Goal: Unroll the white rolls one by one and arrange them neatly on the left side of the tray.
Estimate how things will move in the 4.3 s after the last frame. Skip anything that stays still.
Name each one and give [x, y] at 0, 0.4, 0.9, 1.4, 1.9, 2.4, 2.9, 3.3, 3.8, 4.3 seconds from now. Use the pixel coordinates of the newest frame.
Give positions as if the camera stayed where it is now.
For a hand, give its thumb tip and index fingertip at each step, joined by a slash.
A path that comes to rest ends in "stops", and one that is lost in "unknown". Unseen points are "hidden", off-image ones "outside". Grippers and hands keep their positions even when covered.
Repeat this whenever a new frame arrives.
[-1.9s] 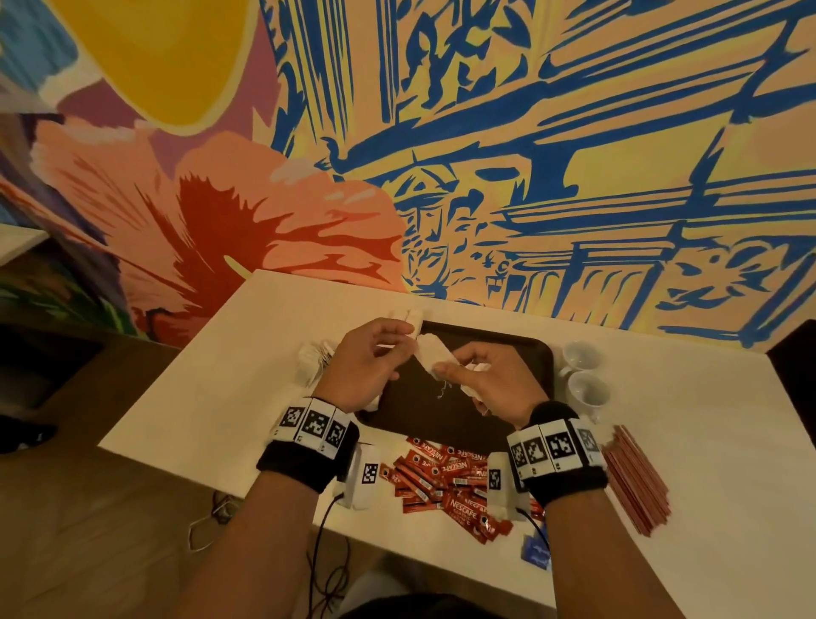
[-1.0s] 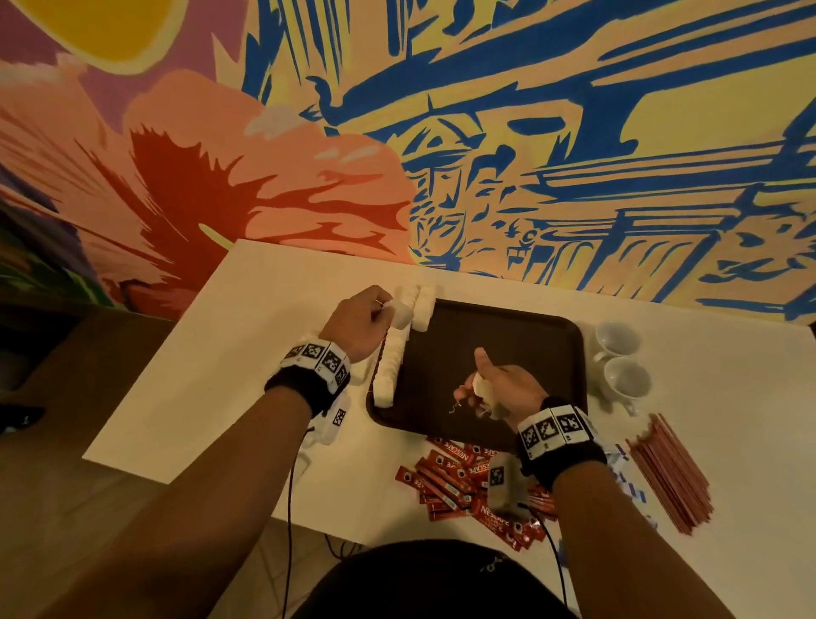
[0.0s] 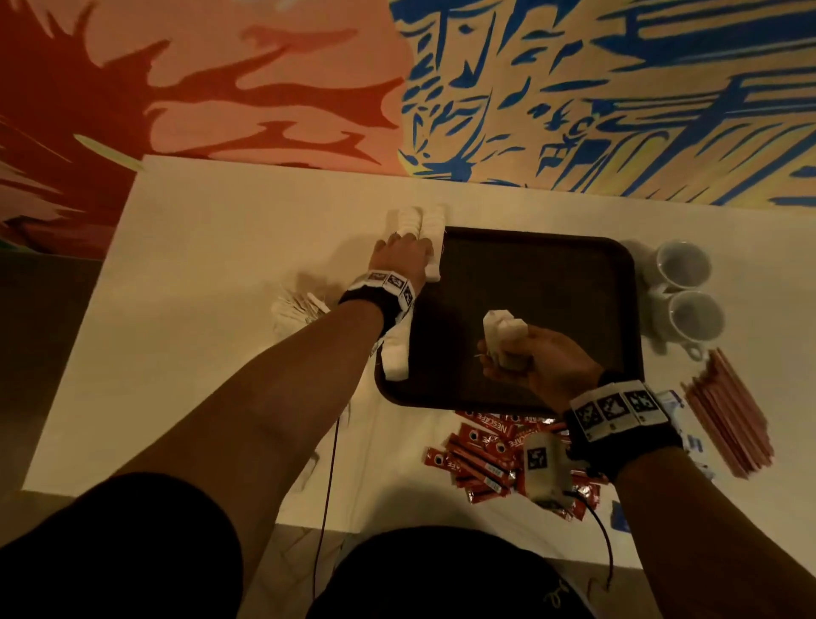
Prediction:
white roll: hidden hidden hidden [530, 314] [565, 360] [588, 428] [541, 452] [573, 440] [430, 301] [424, 270]
small bunch of white rolls: [505, 337] [509, 331] [515, 319] [541, 323] [589, 348] [636, 374] [673, 399] [603, 412] [560, 351] [527, 305]
left hand: [423, 263]/[428, 251] [421, 250]/[429, 236] [414, 233]/[414, 218] [493, 297]/[495, 300] [533, 341]/[529, 344] [537, 389]/[529, 376] [491, 412]/[493, 406] [539, 414]/[538, 398] [419, 282]/[416, 282] [420, 265]/[421, 259]
right hand: [504, 338]/[493, 329] [507, 333]/[496, 320] [513, 323]/[504, 311] [509, 350]/[510, 324] [565, 366]/[553, 356] [596, 391]/[597, 377] [621, 394]/[613, 398] [551, 427]/[542, 407] [584, 293]/[572, 345] [521, 286]/[501, 283]

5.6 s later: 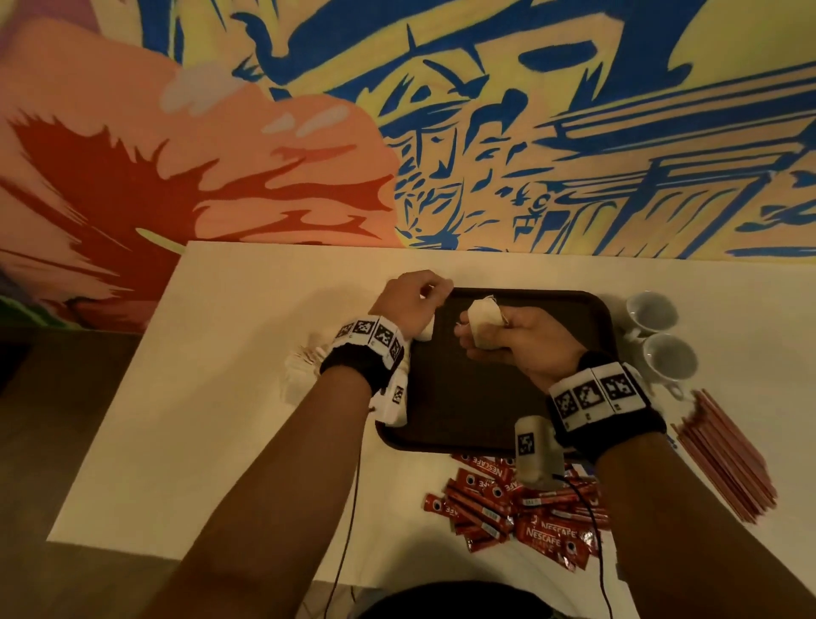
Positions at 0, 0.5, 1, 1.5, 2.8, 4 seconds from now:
white roll: hidden [539, 349] [535, 378] [545, 407] [478, 357] [423, 332]
small bunch of white rolls: [485, 322] [549, 359] [611, 382] [606, 409] [558, 362] [486, 337]
left hand: [450, 279]/[446, 293] [525, 334]/[520, 331] [511, 364]/[501, 362] [526, 390]/[517, 398] [458, 331]/[473, 335] [416, 321]/[428, 326]
right hand: [476, 333]/[464, 319] [524, 363]/[514, 341] [594, 359]/[573, 359] [591, 381]/[559, 380] [519, 337]/[504, 354] [483, 346]/[481, 326]

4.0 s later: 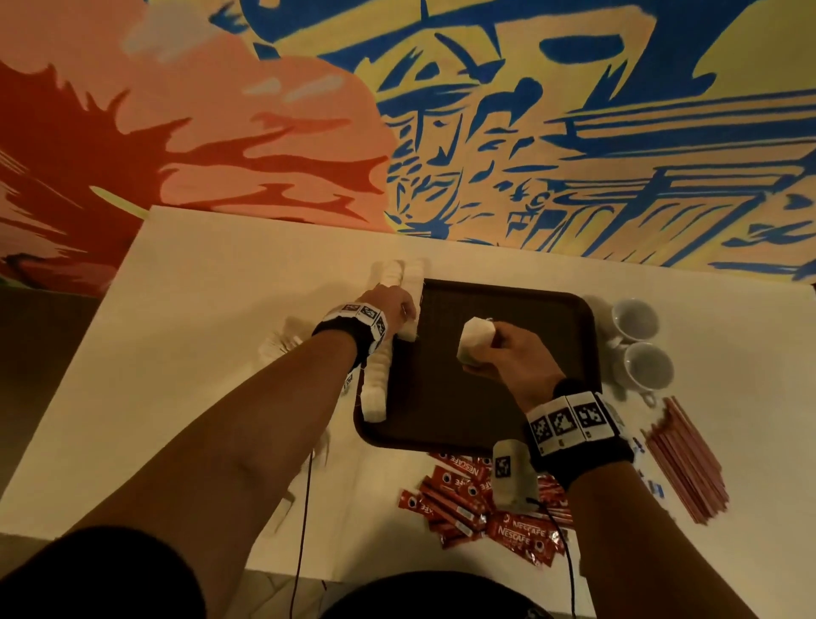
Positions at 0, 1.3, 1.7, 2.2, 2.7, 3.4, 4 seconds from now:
white roll: hidden [493, 385] [510, 442] [462, 430] hidden hidden [402, 341]
left hand: [402, 315]/[414, 320] [480, 370]/[483, 367] [494, 429]/[504, 429] [442, 413]/[443, 411] unknown
right hand: [473, 351]/[471, 329] [506, 410]/[495, 387] [510, 456]/[504, 441] [494, 461]/[488, 440] unknown

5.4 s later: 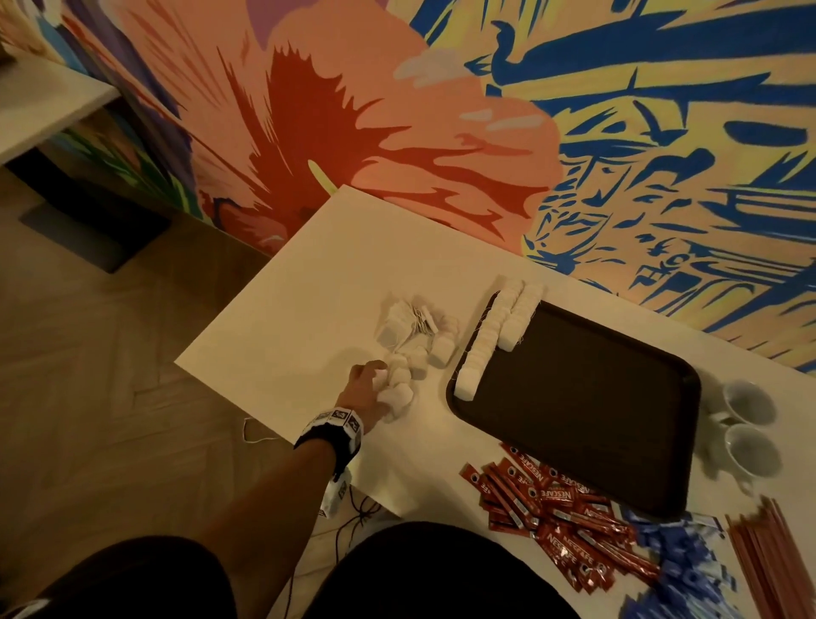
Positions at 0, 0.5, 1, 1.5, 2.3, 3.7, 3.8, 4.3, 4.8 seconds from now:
large bunch of white rolls: hidden hidden hidden hidden [582, 359] [596, 374] [592, 373] [612, 387] [653, 419]

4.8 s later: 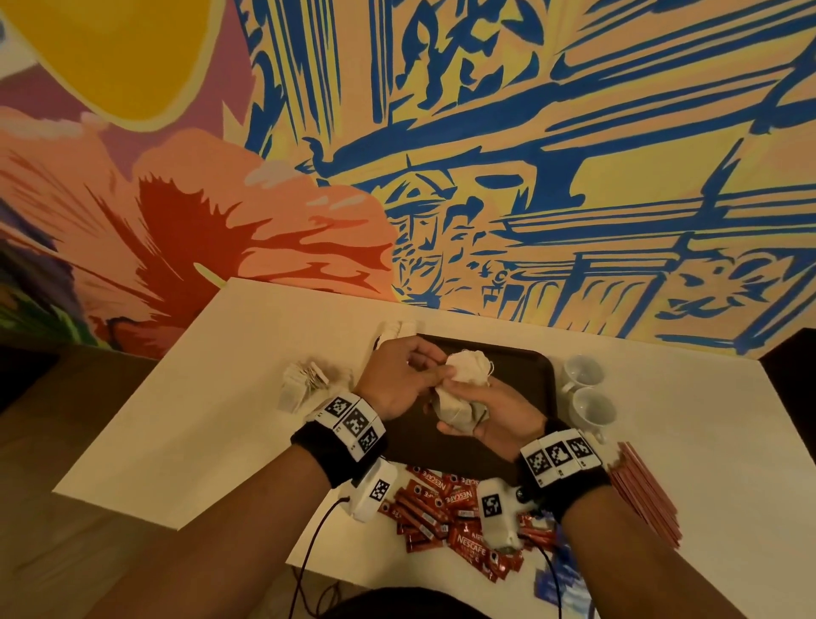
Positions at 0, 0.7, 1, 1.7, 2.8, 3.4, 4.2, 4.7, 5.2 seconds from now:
large bunch of white rolls: [464, 388] [491, 437] [484, 435] [464, 380] [419, 341] [427, 336] [460, 373] [447, 382] [439, 379]
white roll: hidden hidden [457, 400] [420, 350] [384, 327] [381, 318] [390, 345] [397, 371] [396, 374]
left hand: [452, 369]/[443, 359] [467, 402]/[460, 406] [452, 400]/[453, 390] [401, 343]/[410, 339] [376, 327]/[375, 322] [379, 308]/[382, 306] [391, 339]/[392, 339] [398, 363]/[403, 363] [392, 364]/[404, 358]
right hand: [445, 381]/[430, 373] [465, 440]/[454, 420] [463, 432]/[449, 413] [447, 359]/[438, 362] [393, 337]/[394, 331] [404, 324]/[404, 325] [442, 361]/[444, 370] [428, 377]/[431, 374] [425, 370]/[425, 373]

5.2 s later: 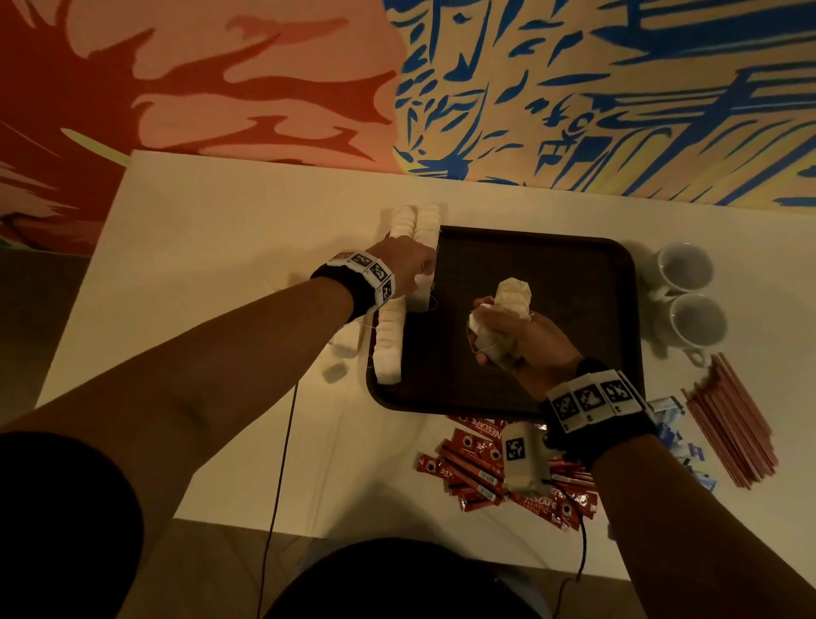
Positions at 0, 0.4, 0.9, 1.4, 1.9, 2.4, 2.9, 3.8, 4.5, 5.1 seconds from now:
large bunch of white rolls: [501, 319] [492, 320] [515, 309] [566, 332] [648, 374] [753, 429] [757, 457] [589, 302] [530, 272] [519, 277]
white roll: [420, 294] [423, 300] hidden hidden hidden hidden hidden [425, 331] hidden hidden
white roll: hidden hidden hidden [529, 311] [584, 370] [657, 420] [650, 470] [400, 239] [417, 307] [417, 311]
left hand: [413, 281]/[427, 269] [432, 300]/[423, 283] [463, 281]/[457, 280] [521, 350]/[516, 323] [580, 436]/[579, 393] [558, 437]/[549, 394] [621, 483]/[612, 433] [377, 224]/[379, 228] [417, 290]/[413, 290] [406, 297]/[408, 274]
right hand: [479, 309]/[475, 308] [480, 320]/[475, 303] [488, 306]/[489, 291] [540, 322]/[524, 299] [594, 382]/[592, 343] [685, 443]/[679, 387] [671, 482]/[662, 434] [566, 276]/[561, 278] [506, 247]/[505, 251] [497, 257]/[495, 257]

